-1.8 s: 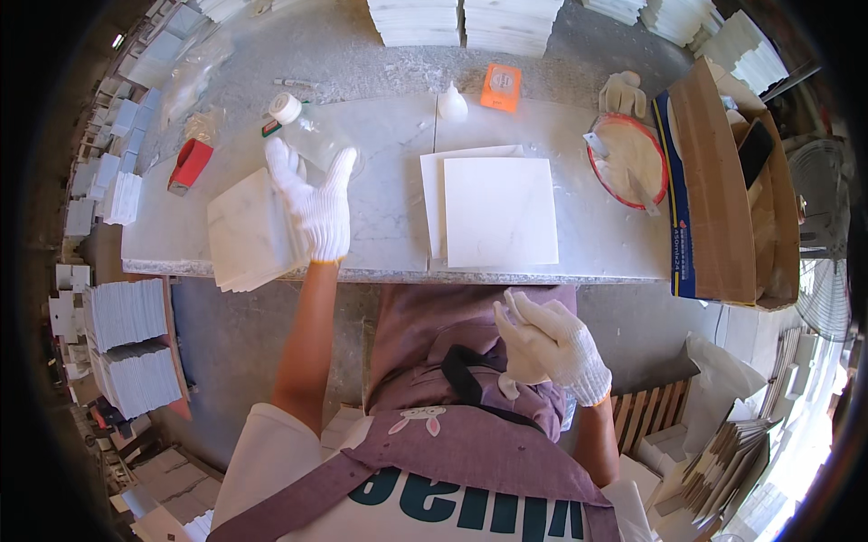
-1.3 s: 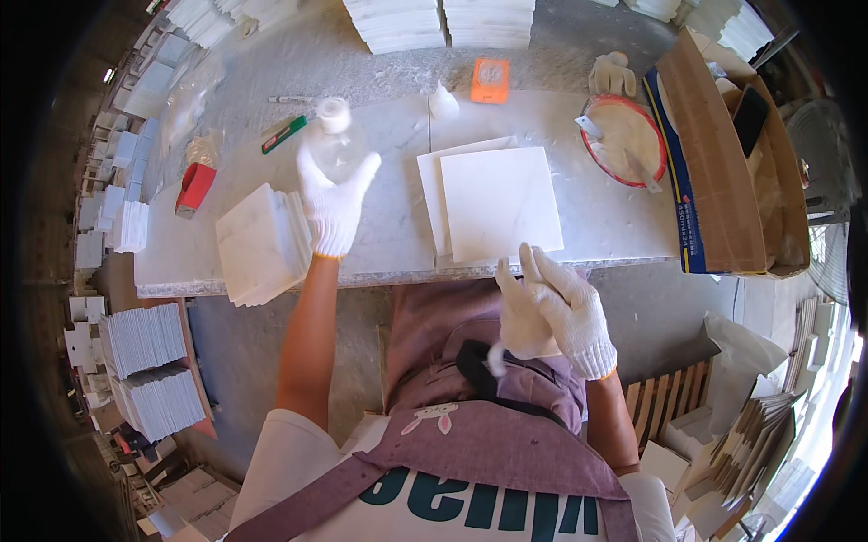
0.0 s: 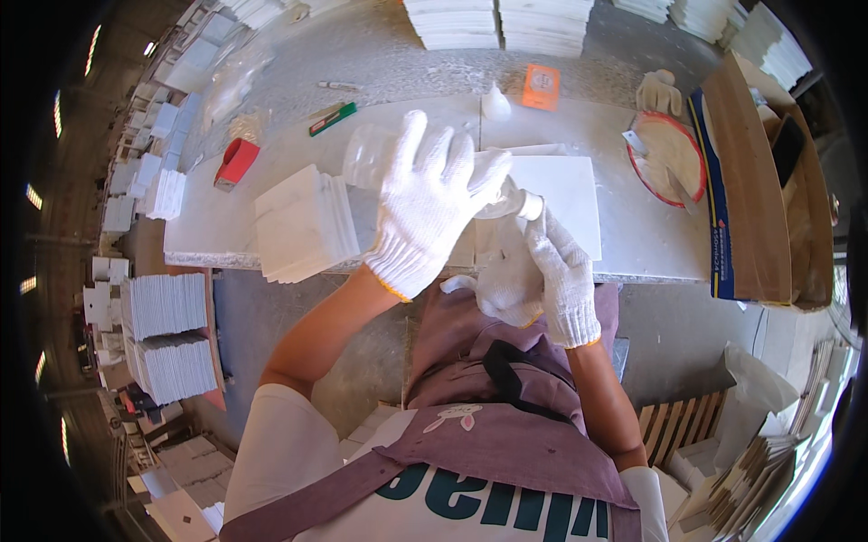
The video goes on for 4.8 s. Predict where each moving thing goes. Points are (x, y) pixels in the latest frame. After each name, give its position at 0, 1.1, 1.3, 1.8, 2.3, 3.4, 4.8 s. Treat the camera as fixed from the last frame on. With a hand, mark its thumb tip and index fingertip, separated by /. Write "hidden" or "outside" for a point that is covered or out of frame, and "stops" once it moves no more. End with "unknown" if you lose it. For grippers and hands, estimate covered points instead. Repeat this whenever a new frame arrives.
clear plastic bottle with white cap: (420, 171) (349, 144) (356, 150) stops
loose white glove with yellow cuff: (506, 275) (577, 231) (572, 237) (570, 239) hidden (554, 283) (564, 323)
left hand: (461, 184)/(500, 149) (389, 155)/(334, 136) (403, 194)/(351, 174) (514, 267)/(513, 249) (518, 265)/(515, 248) (513, 259)/(509, 245) (491, 271)/(475, 230)
right hand: (534, 231)/(532, 210) (562, 246)/(542, 223) (557, 263)/(539, 241) (551, 263)/(539, 244) (545, 252)/(529, 231) (547, 269)/(535, 239) (577, 300)/(597, 255)

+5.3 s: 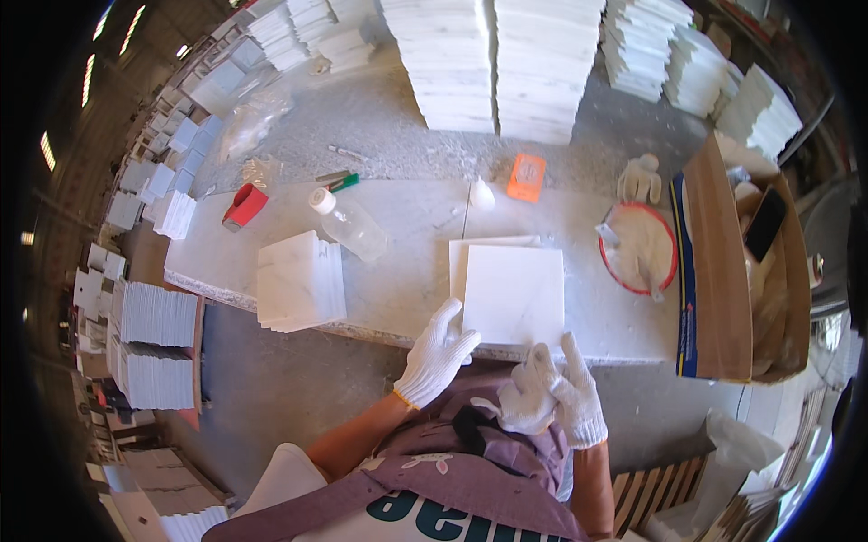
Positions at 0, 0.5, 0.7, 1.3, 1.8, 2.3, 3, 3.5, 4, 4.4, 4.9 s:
loose white glove with yellow cuff: (526, 396) (528, 395) (541, 408) (571, 380) (516, 349) (439, 196) (421, 198) stops
square white marble tile: (514, 294) (513, 289) (510, 291) (512, 289) (512, 289) (512, 289) (513, 292) (553, 307) (574, 310) stops
long metal scraper blade: (651, 280) (651, 280) (651, 280) (651, 280) (651, 280) (651, 280) (651, 280) (651, 280) (651, 280) (656, 269) (633, 272)
left hand: (475, 335)/(453, 304) (474, 314)/(469, 310) (462, 319)/(456, 311) (491, 342)/(499, 314) (503, 370)/(513, 328) (443, 209)/(406, 173) (513, 287)/(517, 243) (544, 277)/(541, 269) (560, 274)/(556, 276) (557, 269)/(556, 274) (559, 266)/(558, 273)
right hand: (548, 374)/(563, 337) (550, 374)/(562, 341) (554, 391)/(567, 357) (575, 381)/(583, 344) (522, 383)/(546, 334) (580, 371)/(588, 360) (539, 332)/(538, 328) (602, 339)/(599, 328) (653, 305)/(678, 289) (664, 288)/(665, 279) (648, 287)/(646, 280)

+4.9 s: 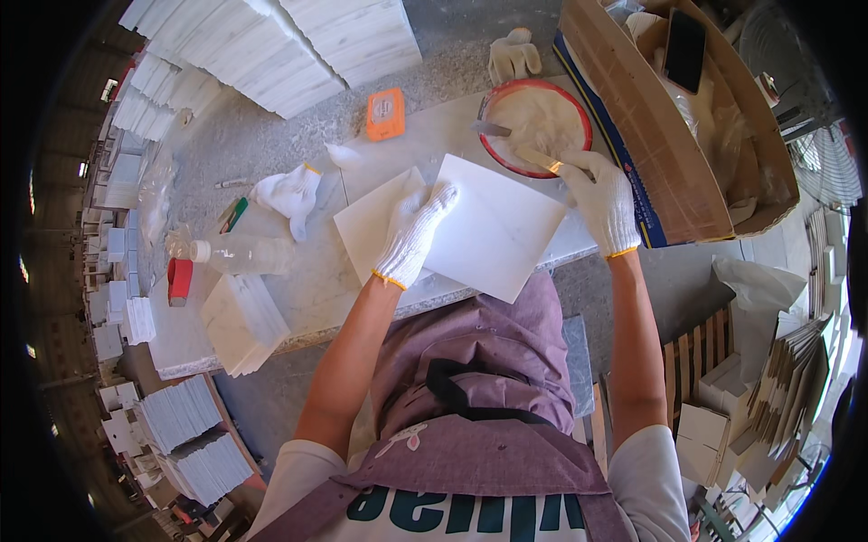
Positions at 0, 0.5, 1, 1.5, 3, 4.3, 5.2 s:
square white marble tile: (491, 225) (490, 221) (492, 221) (491, 221) (491, 225) (499, 219) (532, 219)
long metal scraper blade: (540, 160) (549, 156) (532, 165) (530, 168) (528, 169) (562, 160) (562, 160)
small white glue bottle: (345, 157) (345, 157) (345, 157) (345, 157) (345, 157) (345, 157) (372, 153)
left hand: (451, 190)/(458, 196) (447, 180)/(455, 191) (452, 178)/(458, 185) (451, 176)/(460, 189) (455, 176)/(463, 192) (470, 181)/(474, 194) (482, 199)/(471, 181)
right hand: (566, 169)/(564, 163) (579, 166)/(573, 159) (567, 174)/(562, 165) (562, 178)/(558, 168) (567, 175)/(561, 164) (571, 145)/(589, 115) (359, 152)/(378, 142)

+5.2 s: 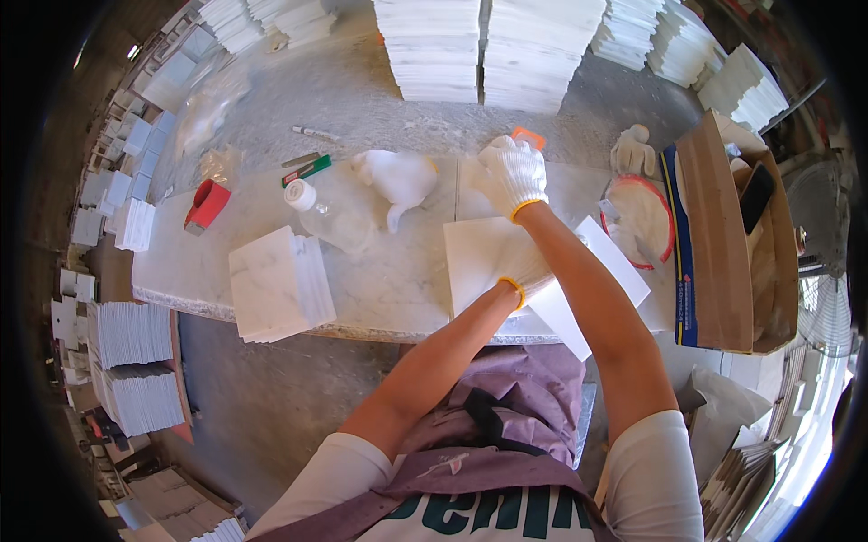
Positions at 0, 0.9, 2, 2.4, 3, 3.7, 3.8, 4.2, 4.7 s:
square white marble tile: (586, 287) (573, 285) (574, 288) (574, 288) (569, 295) (572, 292) stops
small white glue bottle: (481, 176) (652, 291) (633, 277) (635, 277) (566, 192) (474, 178) (476, 178) (482, 176) (471, 178)
left hand: (552, 255)/(542, 234) (571, 239)/(562, 253) (575, 239)/(564, 254) (575, 239)/(563, 254) (558, 243)/(552, 251) (535, 257)/(532, 242) (537, 256)/(535, 238) (544, 252)/(543, 232) (573, 246)/(565, 257)
right hand: (470, 170)/(489, 168) (660, 299)/(662, 270) (646, 273)/(635, 261) (646, 272)/(634, 260) (568, 205)/(552, 189) (475, 184)/(476, 164) (478, 186)/(476, 159) (484, 192)/(489, 161) (665, 263)/(685, 248)

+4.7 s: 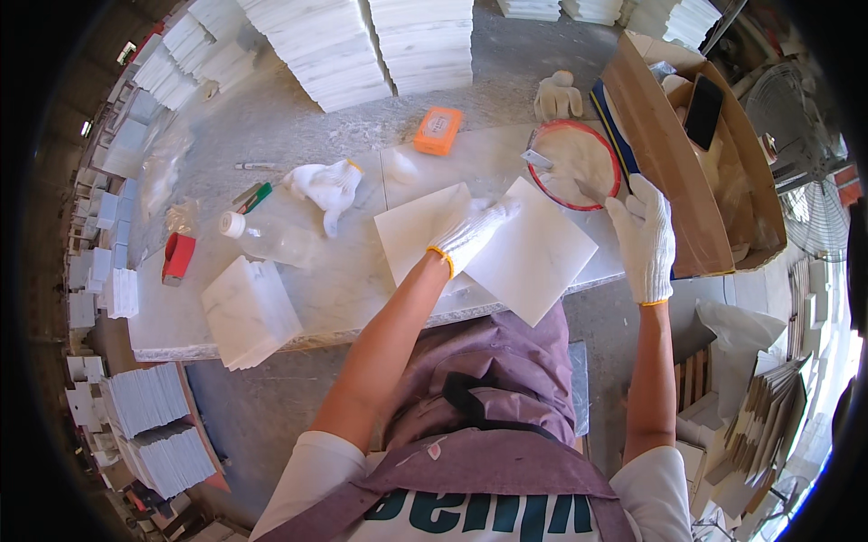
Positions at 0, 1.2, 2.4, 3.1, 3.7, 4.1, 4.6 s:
square white marble tile: (529, 249) (526, 248) (524, 250) (524, 250) (475, 266) (464, 260) (466, 263)
long metal scraper blade: (594, 194) (614, 197) (596, 235) (543, 268) (470, 301) (438, 318) (582, 279)
left hand: (516, 207)/(513, 221) (510, 205)/(510, 219) (512, 206)/(509, 220) (508, 212)/(507, 217) (481, 218)/(465, 214) (474, 222)/(470, 195) (532, 313)/(546, 278)
right hand: (614, 202)/(636, 182) (622, 223)/(611, 213) (605, 255)/(595, 248) (561, 285)/(554, 284) (491, 322)/(486, 318) (466, 332)/(457, 321) (597, 302)/(581, 302)

